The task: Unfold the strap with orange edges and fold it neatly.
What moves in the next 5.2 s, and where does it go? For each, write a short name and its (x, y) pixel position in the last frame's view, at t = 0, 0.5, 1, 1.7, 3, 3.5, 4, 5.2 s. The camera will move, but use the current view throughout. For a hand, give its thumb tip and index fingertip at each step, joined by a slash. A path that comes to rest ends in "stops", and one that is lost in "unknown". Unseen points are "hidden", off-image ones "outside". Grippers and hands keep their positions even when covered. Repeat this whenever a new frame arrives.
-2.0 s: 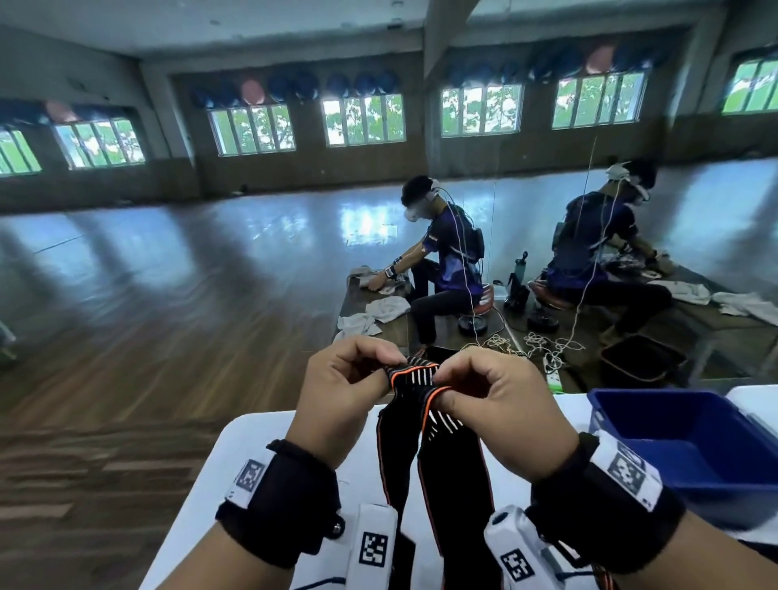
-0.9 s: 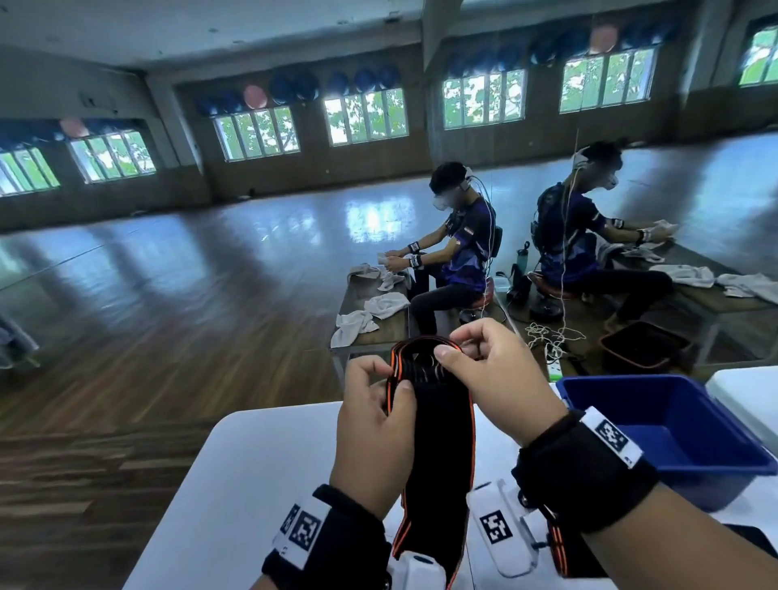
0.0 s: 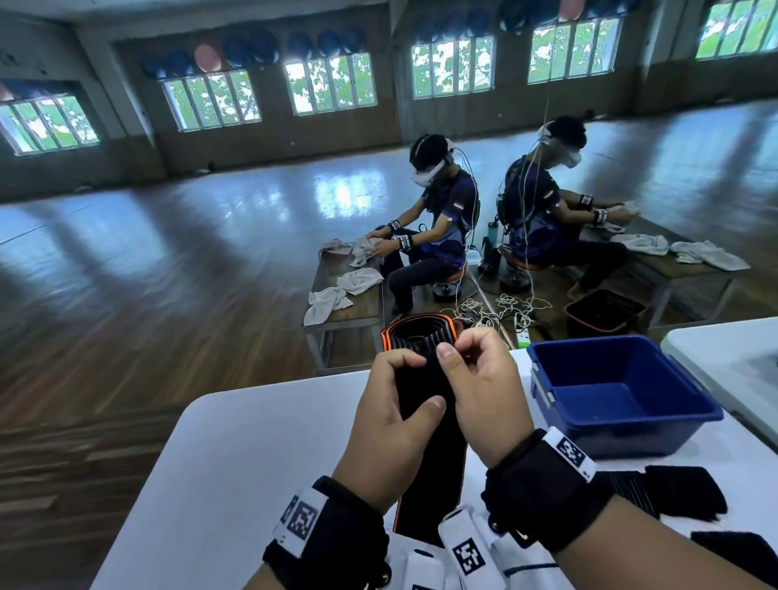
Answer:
black strap with orange edges: (433, 432) (418, 414) (440, 520) (438, 544) (439, 540) (437, 533) stops
left hand: (435, 402)/(425, 364) (404, 384)/(394, 341) (418, 442)/(420, 409) (418, 474)/(414, 444) outside outside outside outside
right hand: (444, 347)/(455, 347) (448, 452)/(434, 426) outside/(448, 587) outside outside outside outside/(476, 575) outside

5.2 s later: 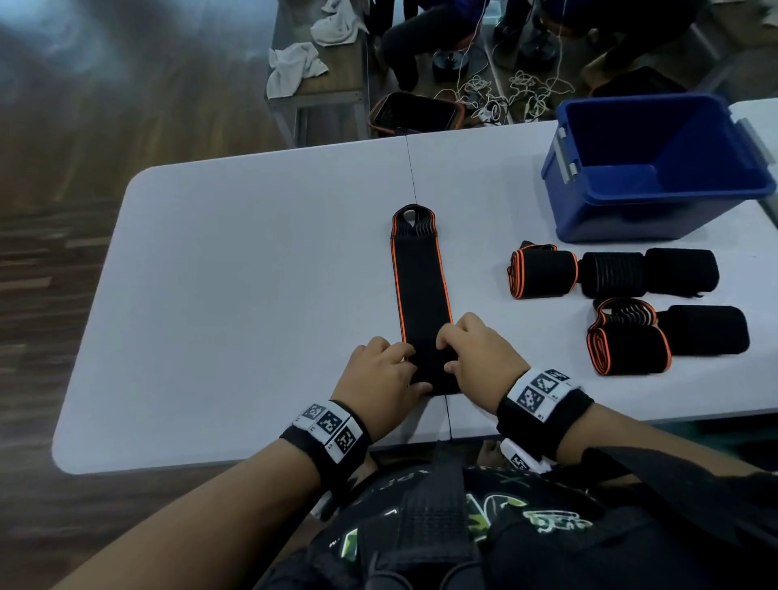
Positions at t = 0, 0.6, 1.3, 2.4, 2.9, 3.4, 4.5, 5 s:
black strap with orange edges: (423, 302) (424, 299) (423, 296) (410, 296) (416, 287) (418, 304) (418, 296) (425, 327)
left hand: (429, 386)/(409, 389) (423, 387)/(412, 376) (408, 343)/(404, 362) (397, 352)/(406, 315) (405, 327)/(405, 325) (401, 326)/(389, 348) (403, 323)/(391, 312) (398, 326)/(398, 315)
right hand: (455, 364)/(444, 350) (451, 381)/(439, 352) (445, 346)/(461, 355) (430, 340)/(436, 321) (441, 321)/(438, 325) (436, 316)/(459, 338) (441, 311)/(440, 314) (443, 310)/(452, 327)

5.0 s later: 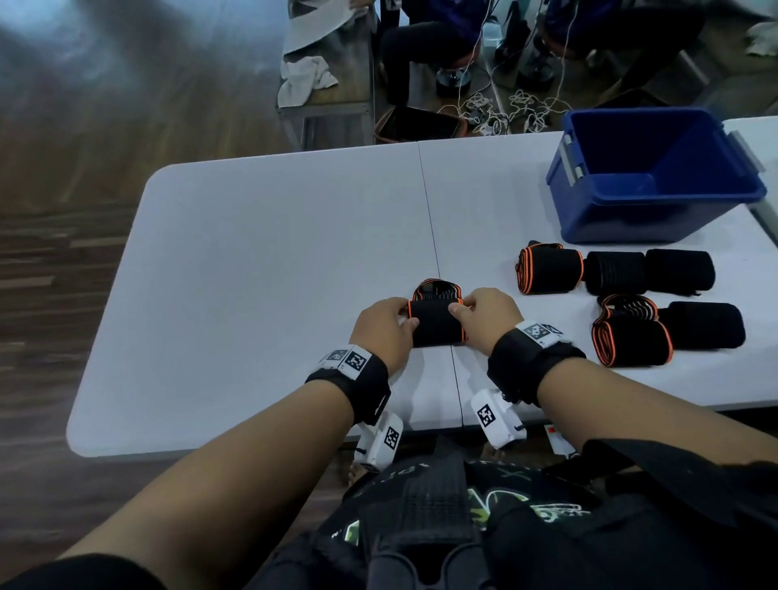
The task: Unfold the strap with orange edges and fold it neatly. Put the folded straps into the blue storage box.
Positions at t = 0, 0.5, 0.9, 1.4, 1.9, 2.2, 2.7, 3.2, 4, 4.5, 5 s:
black strap with orange edges: (436, 319) (452, 322) (512, 346) (552, 339) (574, 334) stops
black strap with gray stripes: (703, 325) (703, 325) (703, 325) (703, 325) (703, 325) (698, 326) (684, 325) (684, 329) (713, 317) (721, 152) (615, 194)
left hand: (412, 317)/(411, 307) (425, 313)/(428, 313) (490, 334)/(484, 330) (525, 331)/(517, 329) (553, 269)/(533, 265) (587, 194)/(569, 190) (599, 172)/(584, 161) (595, 170)/(582, 157) (595, 170)/(585, 156) (603, 176)/(595, 163) (599, 176)/(594, 158)
right hand: (454, 303)/(463, 319) (470, 325)/(467, 321) (538, 350)/(544, 356) (577, 355)/(581, 337) (705, 341)/(692, 325) (749, 330)/(738, 307) (710, 341)/(697, 302) (704, 344)/(697, 304) (722, 337)/(730, 300) (730, 151)/(727, 127) (621, 197)/(601, 186)

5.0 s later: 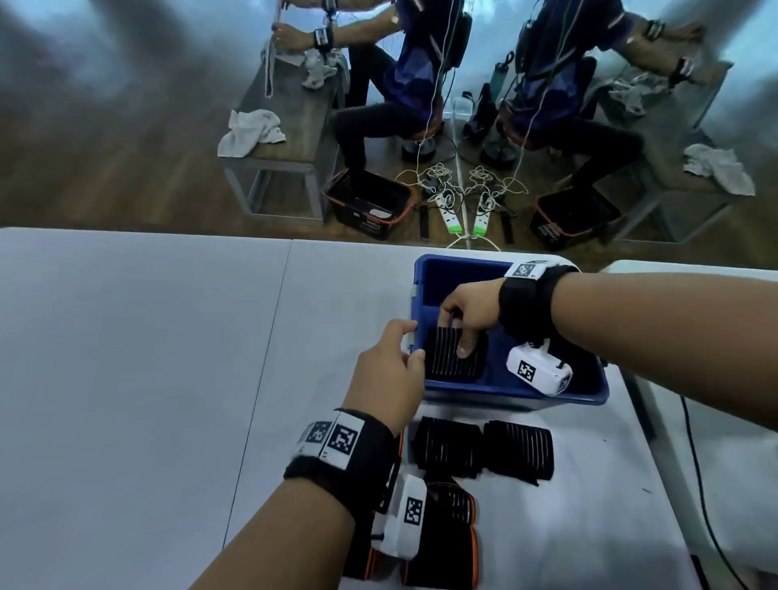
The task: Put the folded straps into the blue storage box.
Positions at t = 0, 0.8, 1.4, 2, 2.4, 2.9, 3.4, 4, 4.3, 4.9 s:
black strap with gray stripes: (518, 450) (518, 450) (518, 450) (512, 454) (517, 474) (519, 487) (514, 349) (448, 330) stops
right hand: (463, 358)/(449, 338) (443, 370)/(440, 351) (517, 376)/(516, 350) (518, 465)/(514, 427) (518, 496)/(523, 457) (514, 505)/(528, 467) (523, 349)/(529, 327) (454, 316)/(451, 311) (446, 330)/(457, 317) (445, 321)/(465, 316)

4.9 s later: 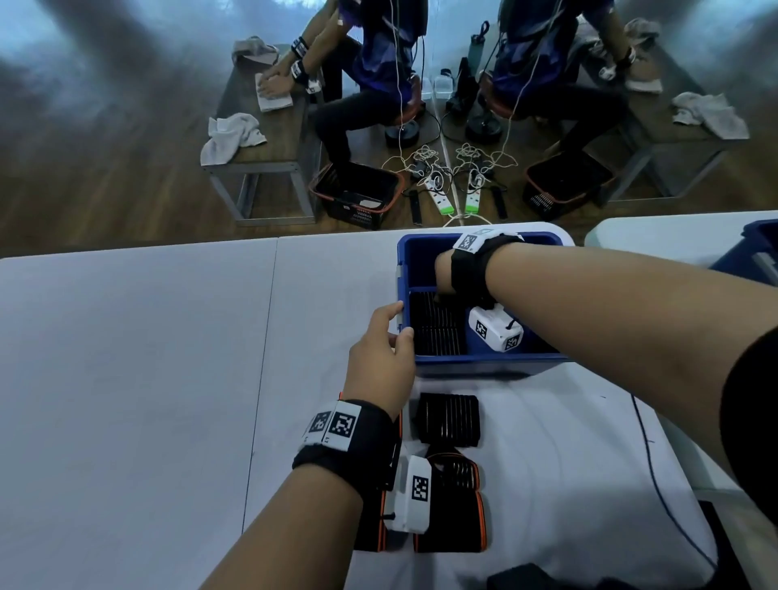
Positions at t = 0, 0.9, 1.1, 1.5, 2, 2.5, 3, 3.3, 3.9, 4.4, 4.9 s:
black strap with gray stripes: (447, 418) (447, 420) (444, 421) (458, 414) (531, 352) (514, 329) (498, 342) stops
left hand: (403, 325)/(403, 298) (408, 325)/(403, 303) (409, 324)/(404, 302) (409, 323)/(404, 302) (409, 323)/(406, 302) (407, 324)/(404, 301) (404, 325)/(403, 301) (405, 324)/(404, 301) (408, 323)/(404, 298) (413, 321)/(411, 278) (412, 324)/(412, 279)
right hand: (435, 299)/(453, 292) (457, 420)/(450, 377) (449, 443)/(444, 393) (462, 442)/(456, 398) (533, 353)/(531, 349) (513, 314)/(510, 316) (499, 334)/(496, 326) (497, 339)/(495, 324) (495, 327)/(503, 309) (490, 472)/(481, 438) (455, 552)/(429, 463)

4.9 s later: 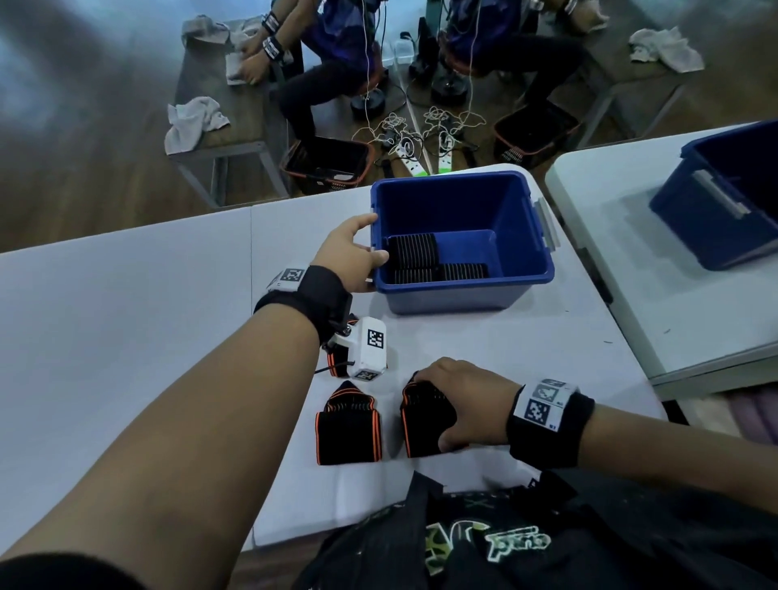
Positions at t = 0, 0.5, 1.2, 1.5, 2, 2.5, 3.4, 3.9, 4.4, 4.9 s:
black strap with orange edges: (428, 417) (426, 412) (484, 283) (481, 220) (464, 239) (457, 245) (461, 240) stops
black strap with orange edges: (343, 350) (343, 350) (343, 350) (343, 350) (343, 350) (343, 350) (343, 350) (343, 350) (360, 331) (453, 357)
right hand: (441, 445)/(413, 381) (436, 422)/(417, 386) (490, 295)/(477, 268) (477, 228)/(476, 206) (462, 241)/(463, 227) (459, 251)/(461, 225) (439, 237)/(428, 211) (382, 364)/(374, 322) (359, 360)/(354, 321) (461, 378)/(446, 335)

